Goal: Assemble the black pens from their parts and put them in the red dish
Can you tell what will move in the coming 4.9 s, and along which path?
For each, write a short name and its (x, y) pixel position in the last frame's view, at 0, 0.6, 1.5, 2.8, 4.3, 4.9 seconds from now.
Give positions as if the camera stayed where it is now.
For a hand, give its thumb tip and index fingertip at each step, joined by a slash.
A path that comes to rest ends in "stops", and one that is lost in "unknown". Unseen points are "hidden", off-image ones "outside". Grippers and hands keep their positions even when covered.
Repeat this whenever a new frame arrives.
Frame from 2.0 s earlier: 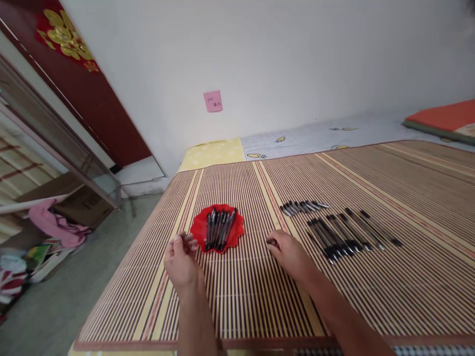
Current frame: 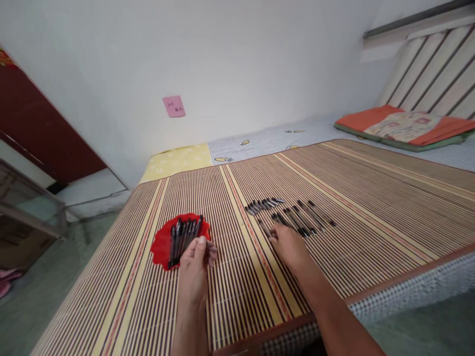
clear pen barrel with black grip: (266, 229) (218, 247) (210, 244) (216, 247) stops
black ink refill with tip: hidden hidden (257, 234) (241, 252) hidden hidden
left hand: (205, 238)/(211, 245) (213, 240)/(213, 241) (202, 238)/(204, 238) (213, 241)/(213, 242) (214, 242)/(214, 238) (211, 243)/(213, 237)
right hand: (273, 237)/(271, 235) (250, 243)/(246, 246) (268, 244)/(269, 248) (246, 253)/(243, 256) (247, 242)/(243, 251) (240, 250)/(246, 266)

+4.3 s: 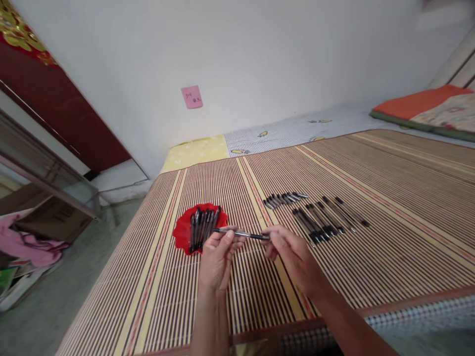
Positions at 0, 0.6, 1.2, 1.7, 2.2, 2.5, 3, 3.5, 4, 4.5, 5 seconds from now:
clear pen barrel with black grip: (237, 233) (235, 234) (216, 231) (209, 230) (215, 230) (215, 229) (223, 230) (250, 243) (201, 227) (204, 228) hidden
clear and black pen cap: (268, 204) (268, 204) (268, 204) (262, 211) (263, 217) (253, 220) (244, 226) (250, 223) (203, 210) (205, 216) hidden
left hand: (235, 231)/(234, 227) (233, 231)/(233, 226) (212, 229)/(209, 224) (204, 228)/(202, 226) (210, 227)/(208, 226) (210, 229)/(207, 226) (219, 229)/(216, 229) (256, 248)/(254, 244) (207, 232)/(204, 225) (201, 233)/(200, 227) (210, 228)/(207, 224)
right hand: (270, 234)/(264, 242) (262, 241)/(267, 257) (268, 211)/(266, 210) (263, 216)/(261, 212) (262, 218)/(266, 213) (252, 219)/(257, 216) (243, 226)/(247, 223) (250, 223)/(253, 221) (247, 227)/(246, 226) (248, 231)/(245, 230) (243, 257)/(247, 259)

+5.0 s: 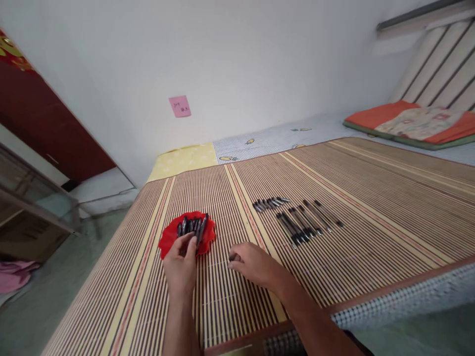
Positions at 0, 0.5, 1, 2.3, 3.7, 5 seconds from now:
clear pen barrel with black grip: (286, 228) (286, 228) (280, 226) (220, 240) (194, 240) (212, 237)
black ink refill with tip: hidden hidden hidden (276, 230) (236, 240) hidden
left hand: (196, 237)/(194, 234) (204, 235)/(204, 232) (215, 235)/(215, 233) (212, 237)/(214, 234) (185, 237)/(184, 235) (205, 236)/(203, 234)
right hand: (230, 265)/(233, 267) (295, 225)/(294, 228) (288, 232)/(289, 234) (287, 241)/(287, 244) (259, 243)/(255, 247) (238, 234)/(240, 242)

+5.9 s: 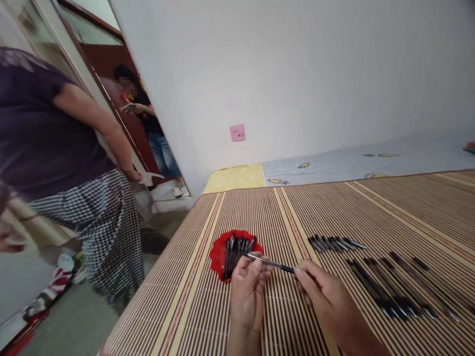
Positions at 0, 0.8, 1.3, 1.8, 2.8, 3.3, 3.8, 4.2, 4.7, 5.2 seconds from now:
clear pen barrel with black grip: (269, 263) (261, 260) (253, 260) (254, 257) (266, 256) (280, 254) (275, 250) (248, 258) (263, 256) (263, 256)
clear and black pen cap: (315, 244) (315, 244) (312, 250) (310, 256) (285, 258) (302, 251) (298, 244) (260, 244) (264, 242) (264, 242)
left hand: (261, 259)/(258, 256) (256, 256)/(251, 255) (255, 255)/(249, 258) (252, 254)/(247, 256) (258, 256)/(252, 255) (247, 250)/(264, 250) (186, 260)/(205, 244) (195, 260)/(206, 250) (219, 253)/(224, 248) (228, 253)/(232, 248)
right hand: (294, 268)/(300, 288) (312, 241)/(311, 239) (316, 256)/(315, 252) (309, 257)/(313, 253) (283, 260)/(287, 253) (302, 250)/(302, 244) (295, 241)/(299, 235) (263, 242)/(266, 229) (347, 280)/(341, 281) (372, 289)/(374, 289)

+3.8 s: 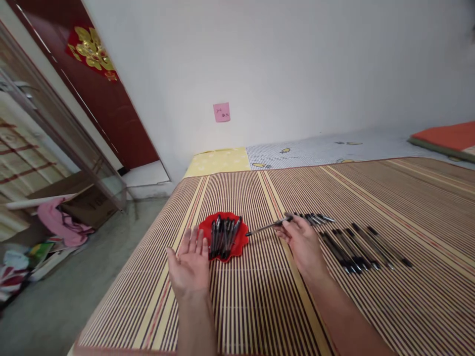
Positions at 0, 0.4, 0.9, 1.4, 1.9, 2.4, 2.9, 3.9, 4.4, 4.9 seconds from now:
clear pen barrel with black grip: (266, 228) (237, 238) (255, 235) stops
clear and black pen cap: (284, 222) (247, 225) (251, 223) stops
clear pen barrel with black grip: (332, 251) (332, 251) (332, 251) (332, 251) (328, 246) (304, 245) (264, 241) (286, 257) (290, 258) (280, 251)
black ink refill with tip: hidden hidden hidden hidden hidden hidden (320, 254) (276, 253) (282, 252) (278, 244)
left hand: (170, 246)/(191, 228) (179, 246)/(192, 235) (206, 236)/(211, 231) (215, 235)/(220, 231) (225, 233)/(230, 231) (273, 244)/(271, 247) (247, 238)/(250, 235) (272, 244)/(267, 241) (276, 246)/(270, 248) (265, 243)/(265, 245)
right hand: (281, 220)/(284, 214) (249, 223)/(252, 210) (321, 249)/(316, 251) (338, 255)/(340, 254) (330, 258)/(328, 253) (296, 256)/(291, 254) (323, 265)/(327, 267) (290, 266)/(292, 270) (296, 248)/(298, 253) (301, 248)/(298, 246)

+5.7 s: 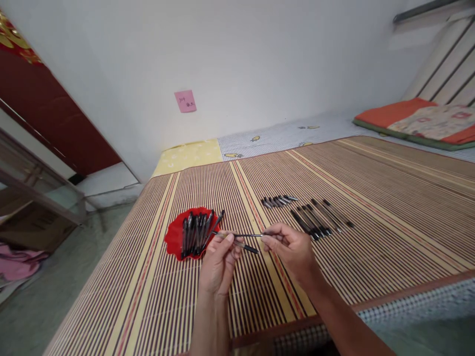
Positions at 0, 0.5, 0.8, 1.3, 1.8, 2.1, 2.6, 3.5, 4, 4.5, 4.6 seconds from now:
clear pen barrel with black grip: (240, 245) (227, 234) (205, 234) (209, 234) (208, 233) (208, 234) (231, 239) (235, 239) (234, 237) (236, 235) (235, 233)
black ink refill with tip: (248, 235) (254, 224) (254, 228) (251, 231) (252, 229) (252, 231) (260, 240) hidden hidden hidden hidden
left hand: (234, 235)/(230, 235) (222, 230)/(222, 227) (200, 234)/(201, 230) (202, 233)/(204, 229) (202, 234)/(204, 229) (202, 232)/(202, 230) (232, 233)/(227, 236) (237, 236)/(230, 233) (236, 235)/(229, 232) (239, 237)/(234, 233) (241, 238)/(236, 234)
right hand: (262, 236)/(263, 236) (276, 224)/(277, 231) (278, 225)/(278, 231) (276, 227)/(276, 233) (276, 226)/(277, 231) (278, 228)/(278, 233) (260, 242)/(259, 241) (263, 237)/(263, 247) (261, 239)/(260, 248) (252, 241)/(256, 259) (249, 244)/(253, 262)

